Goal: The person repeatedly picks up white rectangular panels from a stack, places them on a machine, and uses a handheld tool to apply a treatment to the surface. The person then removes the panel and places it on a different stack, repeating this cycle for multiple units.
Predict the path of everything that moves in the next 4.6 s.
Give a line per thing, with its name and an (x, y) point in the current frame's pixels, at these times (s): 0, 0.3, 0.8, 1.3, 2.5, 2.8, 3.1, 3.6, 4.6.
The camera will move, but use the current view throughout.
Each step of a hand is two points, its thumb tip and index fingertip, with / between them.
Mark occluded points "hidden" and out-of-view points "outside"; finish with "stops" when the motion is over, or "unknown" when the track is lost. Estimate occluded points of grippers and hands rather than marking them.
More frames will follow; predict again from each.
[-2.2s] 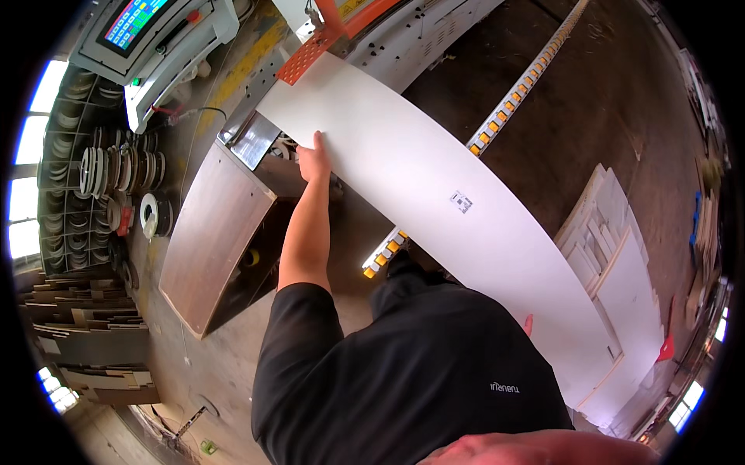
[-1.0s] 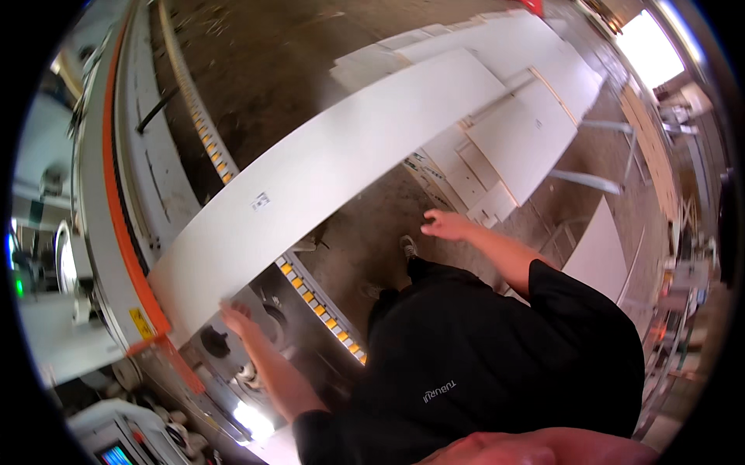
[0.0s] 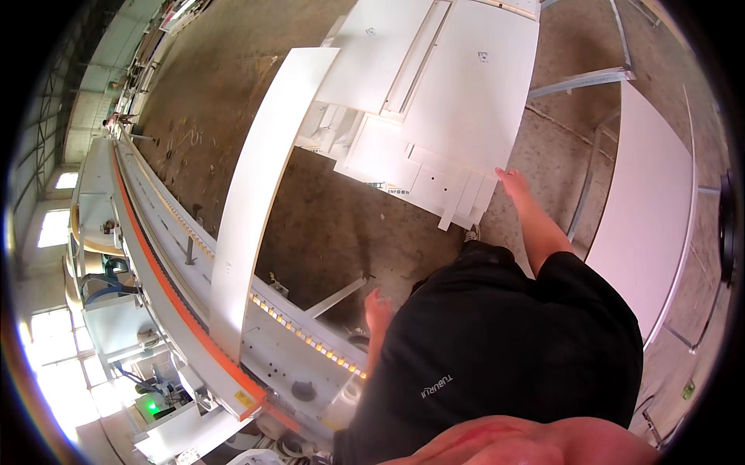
wide white panel: (474, 81) (475, 80) (489, 84) (508, 55) (410, 162) (363, 242) (362, 311) (343, 374) (322, 406)
left hand: (388, 299)/(377, 291) (415, 299)/(408, 290) (395, 272)/(392, 269) (417, 226)/(416, 221) (423, 217)/(418, 203) (402, 284)/(397, 274) (403, 333)/(401, 326) (387, 398)/(386, 405) (365, 403)/(365, 411)
right hand: (498, 171)/(505, 178) (494, 171)/(499, 175) (529, 184)/(532, 184) (565, 152)/(571, 147) (550, 228)/(557, 220) (512, 162)/(500, 171) (437, 191)/(443, 201) (407, 263)/(420, 264) (384, 331)/(388, 321)

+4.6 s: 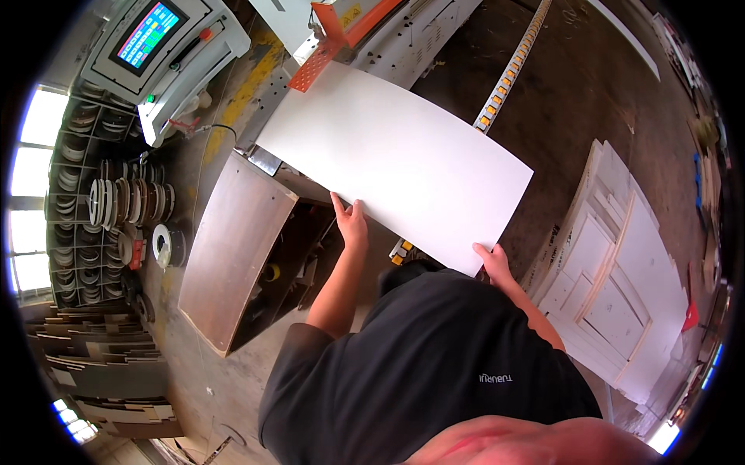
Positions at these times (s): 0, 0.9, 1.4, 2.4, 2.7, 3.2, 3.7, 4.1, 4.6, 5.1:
wide white panel: (396, 160) (480, 117) (658, 111) (658, 111) (658, 111) (658, 111) (658, 111) (658, 111) (658, 111) hidden
wide white panel: (652, 250) (652, 250) (652, 250) (645, 257) (637, 251) (649, 262) (661, 269) (643, 261) (594, 209) (478, 190)
left hand: (359, 201)/(334, 194) (399, 140)/(380, 131) (569, 209)/(566, 210) (610, 230)/(605, 231) (596, 212)/(588, 219) (598, 237)/(592, 249) (661, 252)/(652, 257) (640, 243)/(638, 244) (582, 228)/(583, 227) (462, 242)/(470, 237)
right hand: (475, 245)/(478, 245) (527, 226)/(523, 221) (555, 286)/(547, 284) (559, 293)/(551, 291) (576, 263)/(567, 266) (604, 276)/(599, 285) (638, 290)/(640, 294) (597, 299)/(608, 309) (578, 329)/(570, 318) (561, 285)/(548, 283)

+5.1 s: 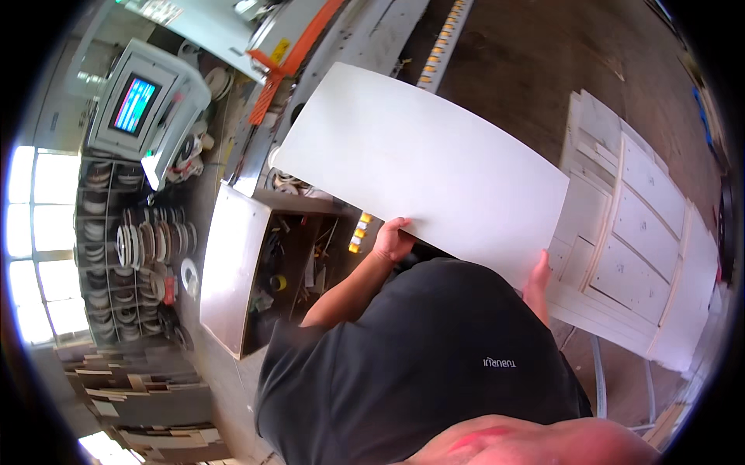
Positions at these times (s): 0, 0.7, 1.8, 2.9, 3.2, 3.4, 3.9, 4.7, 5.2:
wide white panel: (425, 169) (295, 192) (329, 188) (322, 205) (322, 205) (327, 202) (320, 203) (321, 198) (303, 185)
air blow gun with hose: hidden (182, 171) (157, 212) (249, 263) (297, 310) (286, 304) (249, 274) (284, 245) (290, 232)
left hand: (408, 221)/(419, 215) (316, 245)/(322, 251) (166, 206)/(163, 204) (260, 269)/(260, 277) (294, 314)/(291, 311) (284, 313)/(281, 309) (253, 272)/(257, 279) (287, 250)/(289, 247) (290, 233)/(291, 223)
right hand: (545, 251)/(533, 251) (460, 252)/(451, 249) (450, 271)/(459, 276) (450, 268)/(440, 269) (450, 264)/(443, 266) (451, 262)/(449, 265) (448, 259)/(439, 265) (440, 269)/(440, 276) (414, 263)/(426, 268)

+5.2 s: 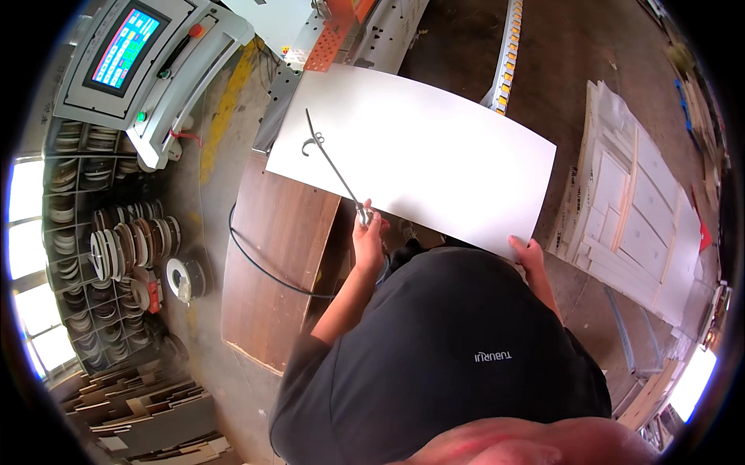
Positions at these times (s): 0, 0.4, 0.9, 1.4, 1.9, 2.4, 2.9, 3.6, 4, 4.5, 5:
wide white panel: (413, 153) (431, 120) (468, 77) outside stops
air blow gun with hose: (362, 214) (385, 155) (456, 144) (504, 215) (500, 256) (497, 248) (272, 154) (189, 161) (197, 139) (205, 139) (205, 139)
left hand: (378, 215)/(370, 202) (391, 167)/(384, 155) (432, 164)/(421, 154) (472, 216)/(457, 204) (466, 249)/(457, 236) (461, 244)/(451, 232) (284, 158)/(279, 157) (200, 157)/(193, 160) (205, 138)/(200, 144) (353, 119)/(348, 115) (475, 161)/(456, 134)
right hand: (512, 238)/(515, 242) (526, 195)/(530, 203) (553, 154)/(544, 158) (551, 286)/(542, 282) (543, 307)/(534, 302) (569, 260)/(551, 268) (533, 240)/(527, 251) (539, 250)/(536, 258) (536, 240)/(535, 252) (539, 249)/(534, 257) (601, 233)/(605, 238)

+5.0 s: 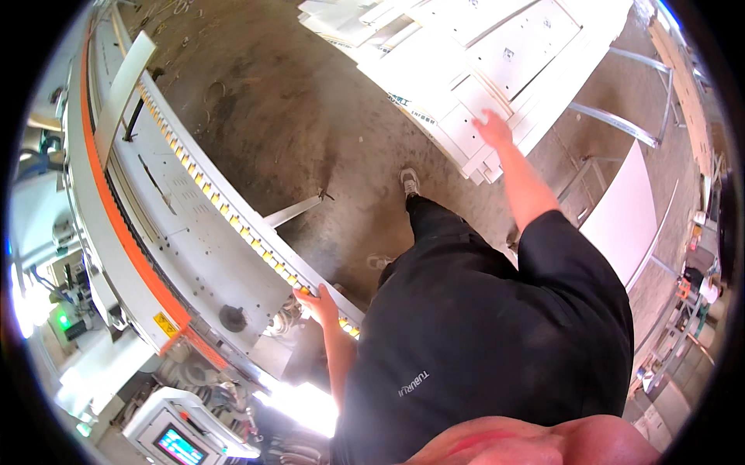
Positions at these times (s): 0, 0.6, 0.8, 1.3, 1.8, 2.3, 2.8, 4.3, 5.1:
small white drilled panel: (508, 56) (508, 56) (497, 66) (498, 51) (349, 122) (236, 303) (232, 368) (228, 43) (228, 43)
left hand: (321, 284)/(293, 289) (321, 291)/(296, 297) (319, 289)/(295, 295) (313, 282)/(290, 286) (332, 201)/(333, 194) (292, 298)/(293, 290) (276, 335)/(276, 332) (259, 221)/(263, 220) (340, 215)/(340, 220)
right hand: (476, 123)/(487, 112) (484, 111)/(494, 103) (489, 113)/(497, 117) (497, 86)/(496, 89) (423, 161)/(413, 152) (342, 219)/(343, 211) (355, 212)/(358, 206) (441, 154)/(445, 155) (530, 42)/(548, 43)

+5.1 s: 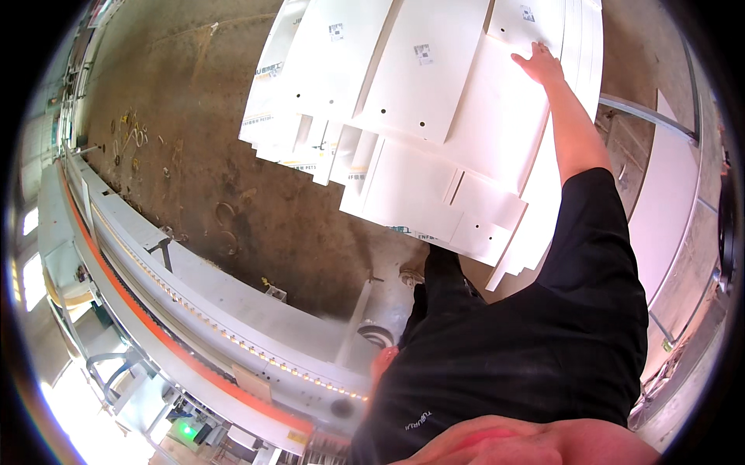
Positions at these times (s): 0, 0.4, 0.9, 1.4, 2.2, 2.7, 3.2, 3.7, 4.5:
small white drilled panel: (526, 17) (516, 65) (492, 150) (484, 170) (324, 409) (354, 432) (355, 440) (332, 426) (287, 418)
left hand: (394, 350)/(395, 347) (395, 328)/(395, 326) (386, 324)/(385, 320) (390, 329)/(391, 325) (361, 396)/(360, 387) (382, 413)/(382, 407) (373, 420)/(380, 421) (350, 409)/(354, 412) (339, 370)/(336, 363)
right hand: (516, 56)/(537, 41) (500, 128)/(513, 104) (502, 205)/(512, 200) (498, 189)/(497, 186) (368, 374)/(372, 363) (381, 356)/(383, 348) (393, 342)/(397, 333) (413, 328)/(419, 318) (429, 236)/(437, 220)

